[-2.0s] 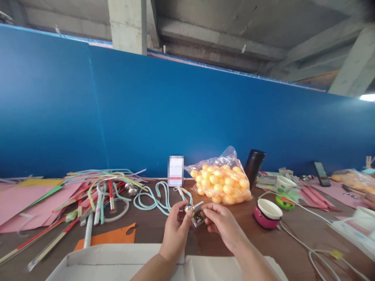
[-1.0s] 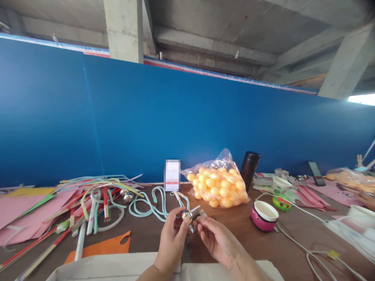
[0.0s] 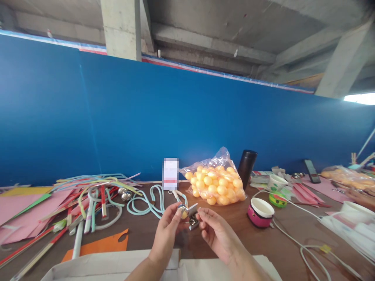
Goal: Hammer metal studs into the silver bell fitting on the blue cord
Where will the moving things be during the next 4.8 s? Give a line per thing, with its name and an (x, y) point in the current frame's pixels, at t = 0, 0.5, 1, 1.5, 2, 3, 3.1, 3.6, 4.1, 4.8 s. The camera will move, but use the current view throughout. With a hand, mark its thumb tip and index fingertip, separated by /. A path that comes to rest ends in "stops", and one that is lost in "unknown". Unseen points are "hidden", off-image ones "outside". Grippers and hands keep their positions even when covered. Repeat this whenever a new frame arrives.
small ball covered in silver studs: (183, 212) (187, 213) (186, 213) (188, 214) (190, 215) stops
left hand: (181, 210)/(182, 205) (183, 211)/(188, 207) (182, 211)/(187, 207) (184, 212)/(189, 210) stops
right hand: (201, 211)/(200, 212) (198, 214)/(197, 215) (197, 216)/(197, 216) (196, 217)/(195, 217) (196, 216)/(196, 218) (196, 217)/(198, 219) stops

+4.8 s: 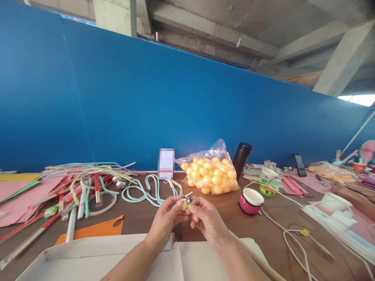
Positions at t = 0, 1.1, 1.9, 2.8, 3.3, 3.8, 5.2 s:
small ball covered in silver studs: (185, 204) (180, 200) stops
hammer with wooden handle: (249, 249) hidden (214, 218) (210, 206) (204, 207) stops
left hand: (182, 200)/(185, 199) (177, 198)/(182, 197) (180, 200)/(183, 200) (178, 199)/(179, 195) stops
right hand: (190, 204)/(193, 207) (198, 202)/(199, 204) (226, 230)/(220, 222) (210, 211)/(206, 216) stops

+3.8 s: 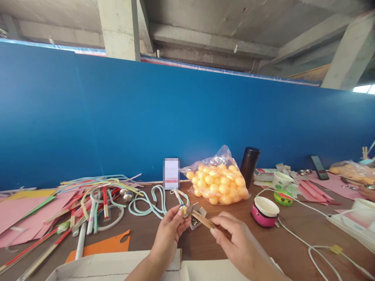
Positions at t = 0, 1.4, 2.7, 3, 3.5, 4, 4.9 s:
right hand: (215, 228)/(211, 230) (216, 227)/(213, 229) (215, 225)/(213, 230) (215, 226)/(212, 230) (215, 226)/(212, 231) (216, 223)/(211, 226) (216, 222)/(210, 222)

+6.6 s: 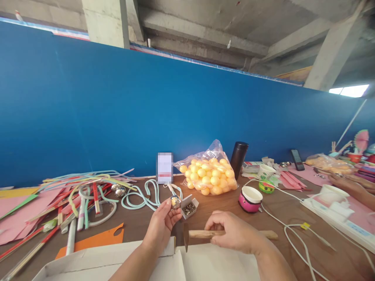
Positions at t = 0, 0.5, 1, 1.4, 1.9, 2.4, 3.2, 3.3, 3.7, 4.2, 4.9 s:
hammer with wooden handle: (211, 234) (205, 227) (202, 215) (199, 213) (203, 215) (208, 231) (232, 236) stops
right hand: (218, 241)/(209, 236) (211, 235)/(205, 230) (204, 217)/(200, 217) (205, 218)/(202, 217) (212, 223)/(208, 219) (218, 240)/(208, 232) (192, 203)/(192, 207) (192, 204)/(192, 206) (193, 204)/(191, 205) (192, 195)/(192, 200) (186, 203)/(185, 201)

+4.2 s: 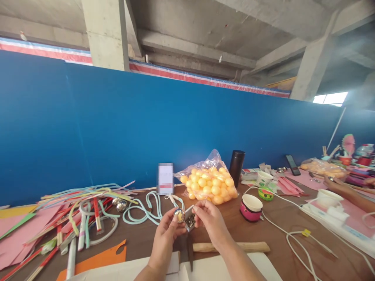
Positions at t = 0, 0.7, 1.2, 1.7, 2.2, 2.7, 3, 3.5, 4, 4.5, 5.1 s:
right hand: (194, 206)/(194, 211) (189, 215)/(187, 213) (189, 217)/(188, 217) (189, 218)/(187, 219) (189, 218)/(189, 219) stops

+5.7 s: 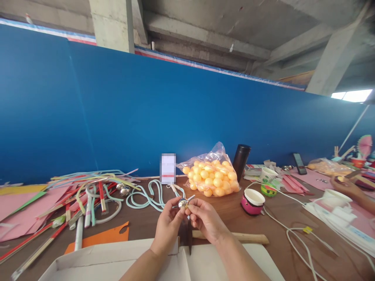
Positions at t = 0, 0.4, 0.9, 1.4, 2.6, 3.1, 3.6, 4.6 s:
hammer with wooden handle: (236, 237) (236, 237) (236, 237) (236, 237) (236, 237) (209, 237) (205, 222) (210, 211)
left hand: (184, 208)/(182, 199) (184, 208)/(182, 199) (185, 209)/(182, 199) (184, 207)/(183, 199) (181, 205)/(183, 200) (179, 203)/(181, 200) (176, 200)/(178, 196) (183, 205)/(185, 199)
right hand: (190, 205)/(191, 208) (190, 205)/(190, 208) (190, 205)/(191, 208) (191, 204)/(192, 208) (187, 207)/(185, 205) (209, 236)/(205, 227) (211, 228)/(209, 227) (210, 215)/(205, 213)

